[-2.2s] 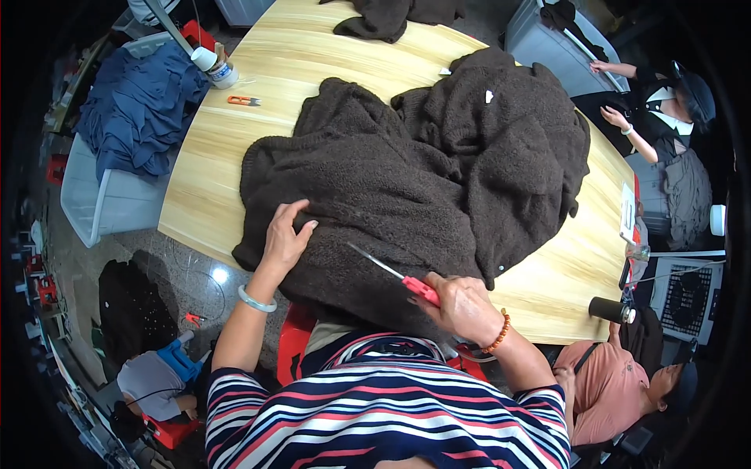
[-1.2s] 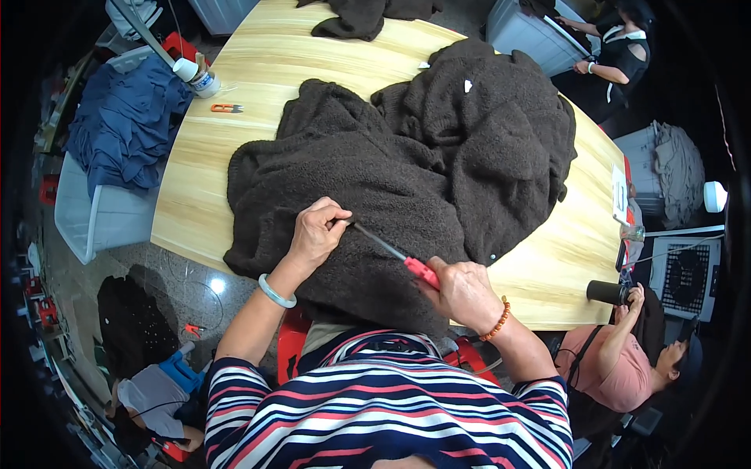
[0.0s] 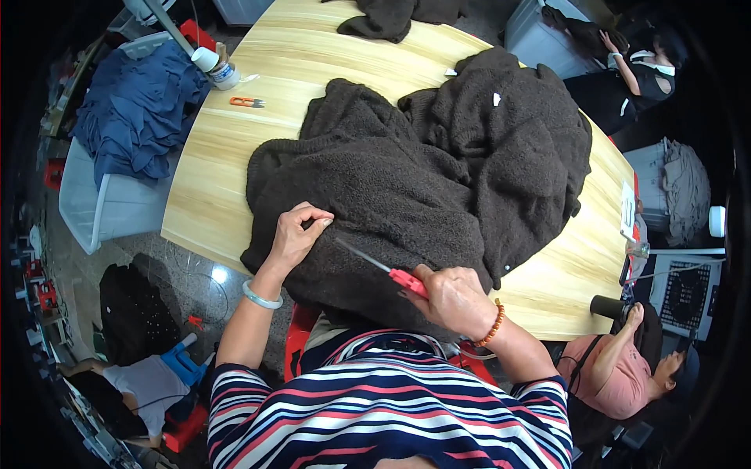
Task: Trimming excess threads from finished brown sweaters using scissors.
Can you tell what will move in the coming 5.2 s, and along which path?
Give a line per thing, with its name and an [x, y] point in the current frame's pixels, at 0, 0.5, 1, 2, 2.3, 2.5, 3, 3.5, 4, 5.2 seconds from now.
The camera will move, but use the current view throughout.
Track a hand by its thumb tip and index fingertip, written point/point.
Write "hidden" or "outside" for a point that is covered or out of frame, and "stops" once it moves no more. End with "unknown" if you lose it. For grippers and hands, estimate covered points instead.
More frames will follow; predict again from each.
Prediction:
red-handled tool with long metal tip: [397, 276] [376, 287] [435, 312] [515, 317] [530, 318] [498, 290] [409, 191] [448, 241] [407, 213] [406, 212]
dark brown knit sweater: [370, 229] [372, 227] [383, 234] [586, 298] [579, 297] stops
left hand: [324, 221]/[328, 216] [322, 223]/[325, 216] [264, 270]/[261, 251] [549, 342]/[567, 331] [410, 238]/[404, 209] [406, 213]/[399, 181] [406, 228]/[402, 201] [403, 227]/[400, 203] [342, 154]/[339, 142] [365, 168]/[364, 166]
right hand: [410, 290]/[425, 278] [387, 302]/[405, 293] [438, 328]/[450, 317] [566, 335]/[567, 336] [523, 332]/[532, 313] [495, 309]/[504, 285] [416, 213]/[429, 208] [446, 261]/[462, 255] [409, 231]/[427, 227] [410, 229]/[427, 225]

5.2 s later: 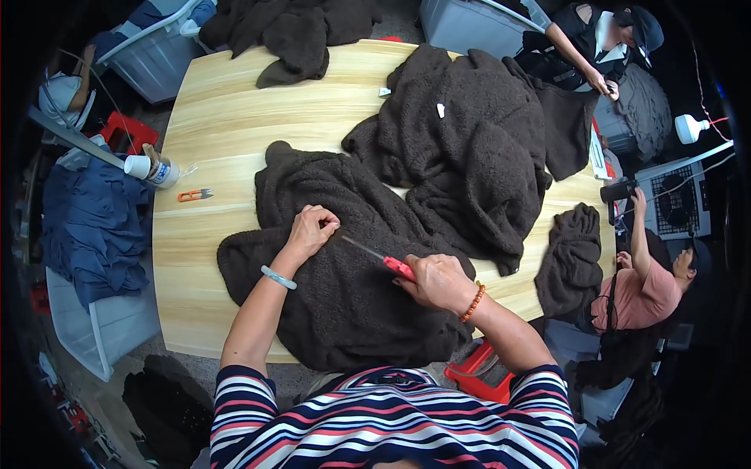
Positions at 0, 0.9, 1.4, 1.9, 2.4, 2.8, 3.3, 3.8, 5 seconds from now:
red-handled tool with long metal tip: [391, 263] [395, 261] [359, 273] [372, 274] [435, 281] [432, 288] [454, 292] [480, 304] [531, 113]
dark brown knit sweater: [346, 264] [343, 267] [344, 261] [352, 269] [356, 277] [354, 274] [357, 290] [357, 291] [384, 221]
left hand: [335, 225]/[333, 223] [321, 222]/[316, 213] [287, 223]/[279, 218] [300, 243]/[299, 235] [339, 259]/[331, 245] [353, 272]/[350, 259] [426, 294]/[429, 282] [462, 315]/[466, 304] [335, 215]/[305, 184]
right hand: [400, 278]/[415, 268] [400, 282]/[413, 272] [373, 287]/[388, 276] [385, 293]/[390, 274] [442, 302]/[439, 278] [444, 308]/[451, 295] [453, 316]/[442, 274] [475, 323]/[467, 286] [534, 132]/[538, 124]

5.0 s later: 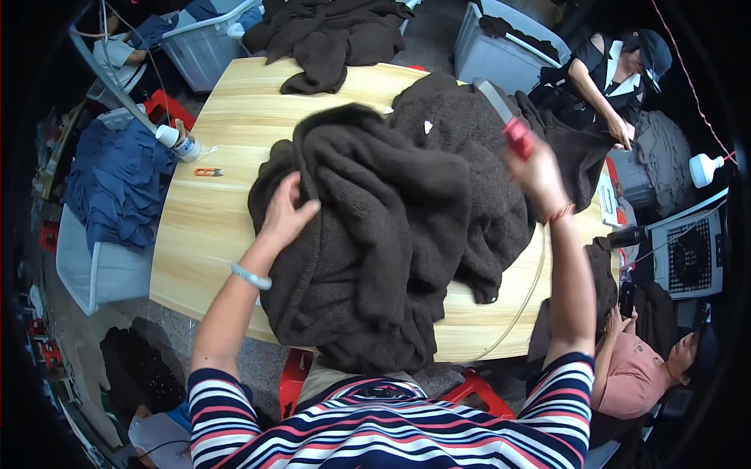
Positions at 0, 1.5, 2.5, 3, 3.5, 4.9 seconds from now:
red-handled tool with long metal tip: [514, 130] [446, 323] [453, 345] [445, 340] [468, 331] [467, 325]
dark brown knit sweater: [364, 223] [373, 264] [380, 263] [377, 267] [371, 273] [365, 269]
left hand: [312, 202]/[294, 171] [385, 256]/[391, 242] [397, 258]/[407, 252] [398, 264]/[409, 259] [367, 282]/[363, 270] [403, 233]/[388, 211]
right hand: [515, 149]/[521, 142] [451, 342]/[455, 327] [464, 358]/[472, 349] [456, 354]/[463, 345] [468, 345]/[474, 337] [467, 342]/[474, 334]

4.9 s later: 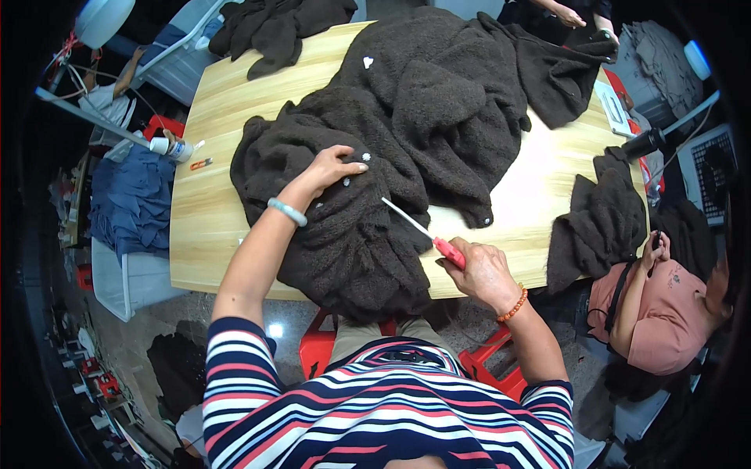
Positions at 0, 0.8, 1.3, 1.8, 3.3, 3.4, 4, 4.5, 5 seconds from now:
red-handled tool with long metal tip: [441, 245] [424, 154] [448, 217] [447, 258] [620, 224] [594, 251] [431, 243] [362, 265] [369, 277]
dark brown knit sweater: [340, 211] [338, 210] [350, 200] [356, 199] [591, 199] stops
left hand: [362, 164]/[349, 150] [365, 184]/[363, 182] [345, 220]/[349, 222] [363, 216]/[359, 199] [547, 214]/[543, 200] [470, 216]/[466, 199] [319, 244]/[315, 241] [286, 158]/[280, 143] [301, 141]/[308, 129]
right hand: [444, 264]/[453, 255] [409, 183]/[414, 171] [443, 234]/[446, 220] [442, 279]/[453, 271] [604, 225]/[609, 226] [581, 257]/[583, 260] [427, 260]/[430, 236] [361, 278]/[366, 250] [374, 286]/[382, 273]

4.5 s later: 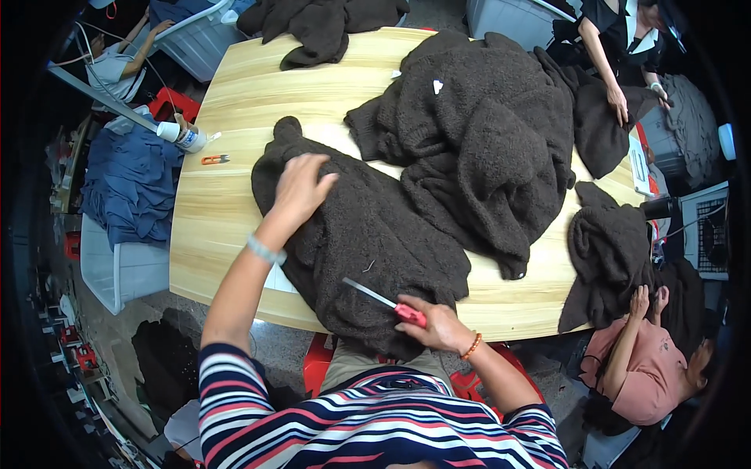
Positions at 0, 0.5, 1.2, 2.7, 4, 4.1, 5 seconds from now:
red-handled tool with long metal tip: [402, 311] [406, 322] [449, 351] [505, 266] [459, 311] [460, 311] [457, 324]
dark brown knit sweater: [364, 246] [364, 244] [362, 241] [369, 250] [404, 278] [405, 278] [402, 272]
left hand: [328, 180]/[322, 161] [345, 160]/[353, 147] [268, 190]/[268, 185] [391, 350]/[398, 344] [376, 238]/[378, 225] [377, 242]/[380, 229] [382, 278]/[387, 275]
right hand: [402, 326]/[405, 295] [411, 332]/[420, 319] [447, 361]/[448, 334] [499, 279]/[510, 276] [454, 326]/[466, 319] [455, 325]/[466, 318] [457, 335]/[469, 330]

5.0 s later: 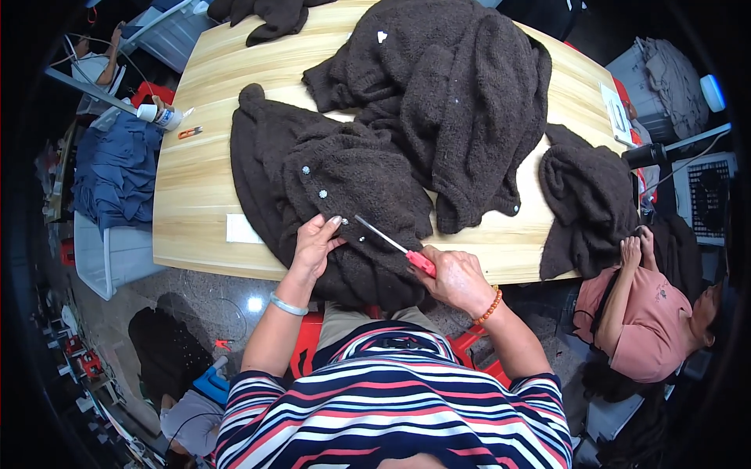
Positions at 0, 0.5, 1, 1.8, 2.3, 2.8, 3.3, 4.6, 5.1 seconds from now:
red-handled tool with long metal tip: [414, 258] [426, 273] [424, 300] [429, 298] [436, 292] [436, 274] [430, 232] [567, 252] [519, 236]
dark brown knit sweater: [352, 205] [356, 210] [354, 215] [357, 217] [355, 216] [349, 215] [346, 200] hidden outside
left hand: [337, 218]/[342, 215] [340, 217]/[341, 208] [347, 251]/[349, 249] [363, 259]/[365, 257] [369, 262]/[372, 265] [340, 230]/[342, 225] [382, 259]/[384, 259] unknown
right hand: [414, 269]/[428, 265] [428, 288]/[438, 278] [428, 308]/[442, 301] [433, 308]/[445, 301] [434, 306]/[447, 299] [429, 286]/[432, 270] [423, 251]/[427, 226] [547, 253]/[547, 233] [499, 244]/[498, 224]

